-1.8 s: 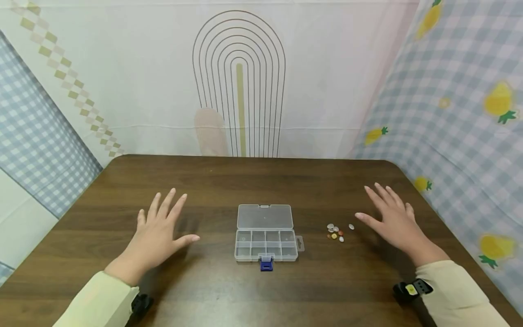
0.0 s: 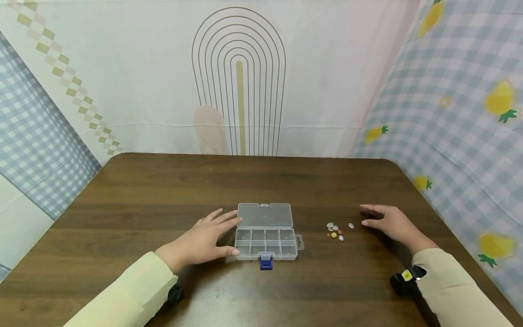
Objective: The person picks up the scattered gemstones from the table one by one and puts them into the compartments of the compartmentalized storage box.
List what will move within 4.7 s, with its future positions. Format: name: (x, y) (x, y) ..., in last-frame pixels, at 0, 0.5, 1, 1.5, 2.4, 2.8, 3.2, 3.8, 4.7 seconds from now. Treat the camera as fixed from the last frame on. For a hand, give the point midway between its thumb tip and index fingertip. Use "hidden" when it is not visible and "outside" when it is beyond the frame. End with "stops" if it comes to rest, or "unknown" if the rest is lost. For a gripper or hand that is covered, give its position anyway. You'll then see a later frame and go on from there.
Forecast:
right hand: (361, 214) (361, 218) (354, 223) (352, 225) (350, 227) (350, 227) (346, 223) (336, 216) (314, 219)

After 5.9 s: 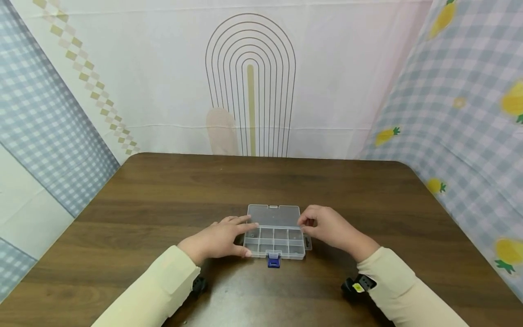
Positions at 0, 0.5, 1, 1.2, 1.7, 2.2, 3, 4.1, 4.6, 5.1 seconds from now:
large white oval gemstone: (338, 226) (338, 226) (338, 226) (338, 226) (338, 226) (338, 226) (338, 226) (338, 224) (332, 216) (321, 212)
right hand: (302, 228) (299, 232) (296, 232) (295, 227) (304, 217) (322, 208) (335, 219) (337, 223) (330, 216) (322, 212)

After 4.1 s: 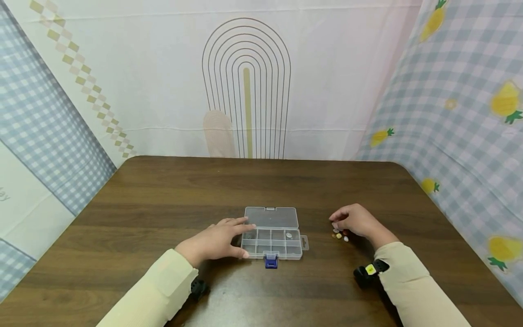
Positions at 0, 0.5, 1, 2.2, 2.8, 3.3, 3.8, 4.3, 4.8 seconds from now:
large white oval gemstone: (334, 224) (328, 217) (318, 213) hidden hidden hidden hidden (281, 236) (281, 236)
right hand: (334, 224) (327, 216) (318, 212) (291, 226) (282, 235) (278, 236) (274, 232) (284, 227) (299, 221)

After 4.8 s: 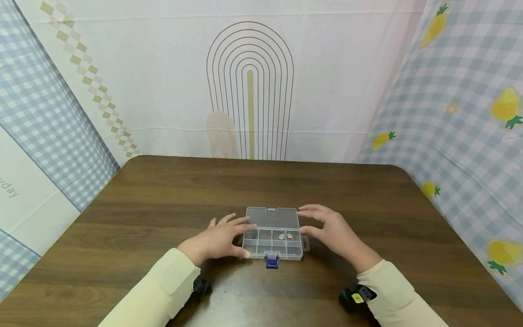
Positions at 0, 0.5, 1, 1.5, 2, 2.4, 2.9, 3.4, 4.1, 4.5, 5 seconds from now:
right hand: (300, 222) (323, 213) (337, 216) (343, 226) (344, 232) (345, 234) (345, 233) (339, 219) (323, 222) (310, 225) (292, 226)

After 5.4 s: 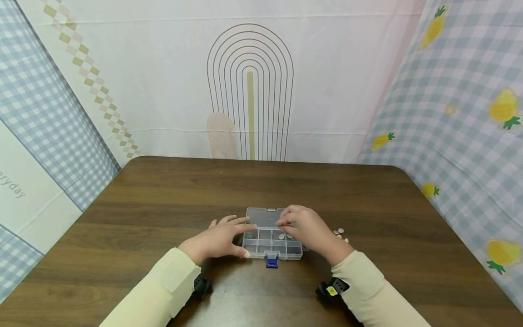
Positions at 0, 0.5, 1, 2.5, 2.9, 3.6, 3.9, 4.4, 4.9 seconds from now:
right hand: (280, 228) (269, 234) (266, 236) (296, 218) (313, 213) (334, 219) (336, 224) (338, 229) (340, 230)

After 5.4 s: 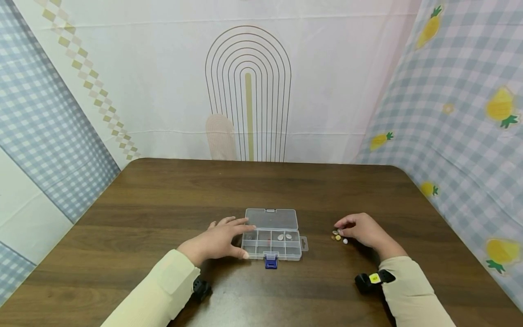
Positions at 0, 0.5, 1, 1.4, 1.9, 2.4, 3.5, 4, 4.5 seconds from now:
right hand: (338, 231) (338, 225) (332, 215) (320, 217) (299, 222) (280, 226) (256, 236) stops

